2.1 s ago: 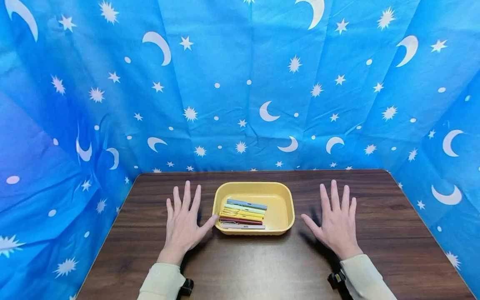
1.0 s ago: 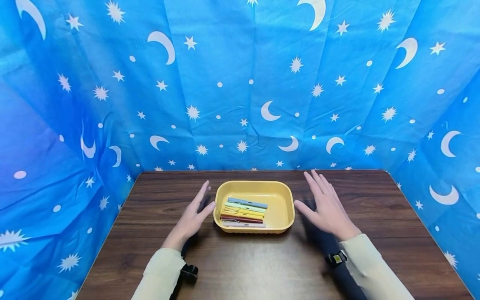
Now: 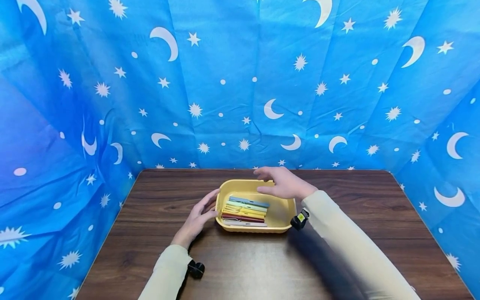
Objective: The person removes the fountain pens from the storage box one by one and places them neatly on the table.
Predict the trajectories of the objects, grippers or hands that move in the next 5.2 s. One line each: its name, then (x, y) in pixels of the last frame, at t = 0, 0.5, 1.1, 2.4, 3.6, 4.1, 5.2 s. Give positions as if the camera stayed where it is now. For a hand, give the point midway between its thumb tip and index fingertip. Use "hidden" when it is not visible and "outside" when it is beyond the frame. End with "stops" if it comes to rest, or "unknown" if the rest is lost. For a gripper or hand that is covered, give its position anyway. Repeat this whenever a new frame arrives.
blue fountain pen: (250, 202) (250, 202) (249, 201) (248, 196) (269, 186) (294, 182) (314, 192)
right hand: (245, 180) (240, 192) (248, 201) (246, 194) (272, 186) (295, 183) (313, 191)

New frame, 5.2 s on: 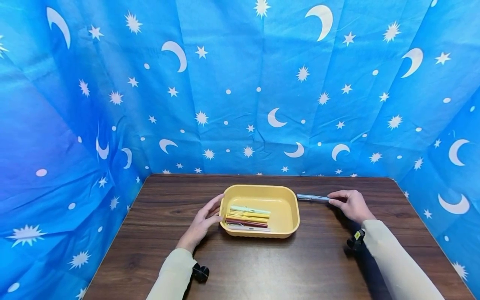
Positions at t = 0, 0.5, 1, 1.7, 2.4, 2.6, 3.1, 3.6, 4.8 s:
right hand: (316, 197) (316, 199) (316, 199) (316, 198) (316, 196) (317, 191) (294, 173) (265, 166) (243, 191)

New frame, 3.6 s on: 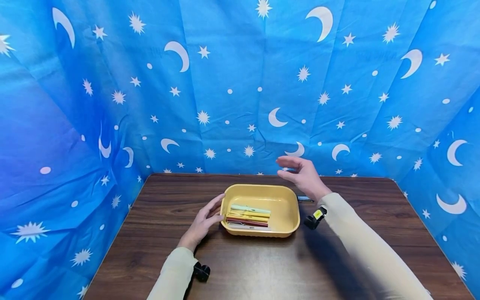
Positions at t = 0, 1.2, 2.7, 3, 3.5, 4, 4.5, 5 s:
right hand: (266, 165) (244, 190) (246, 207) (246, 208) (246, 207) (247, 204) stops

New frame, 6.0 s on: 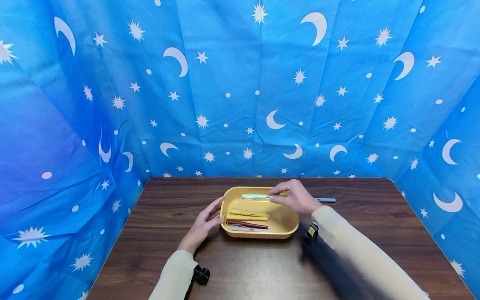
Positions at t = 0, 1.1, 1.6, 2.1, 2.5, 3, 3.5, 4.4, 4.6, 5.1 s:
pale green fountain pen: (262, 197) (318, 192) (319, 203) (321, 211) (321, 211) (320, 210) (319, 210) (319, 211) (315, 211) (315, 211)
right hand: (258, 196) (311, 191) (314, 202) (313, 209) (312, 209) (310, 208) (310, 207) (310, 205) (311, 202) (307, 191)

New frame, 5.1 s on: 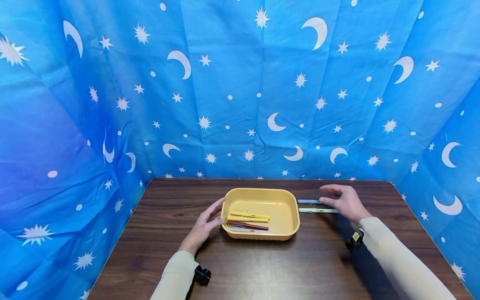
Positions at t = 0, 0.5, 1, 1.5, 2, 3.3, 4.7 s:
right hand: (308, 193) (297, 187) (277, 184) (256, 183) (248, 183) (241, 205) (244, 213)

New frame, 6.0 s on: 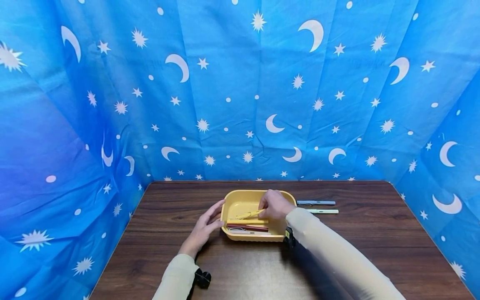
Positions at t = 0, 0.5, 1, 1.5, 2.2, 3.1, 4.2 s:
yellow fountain pen: (256, 212) (256, 210) (258, 207) (265, 204) (294, 194) (322, 204) (322, 219)
right hand: (248, 213) (248, 210) (252, 208) (259, 204) (287, 195) (314, 204) (312, 218)

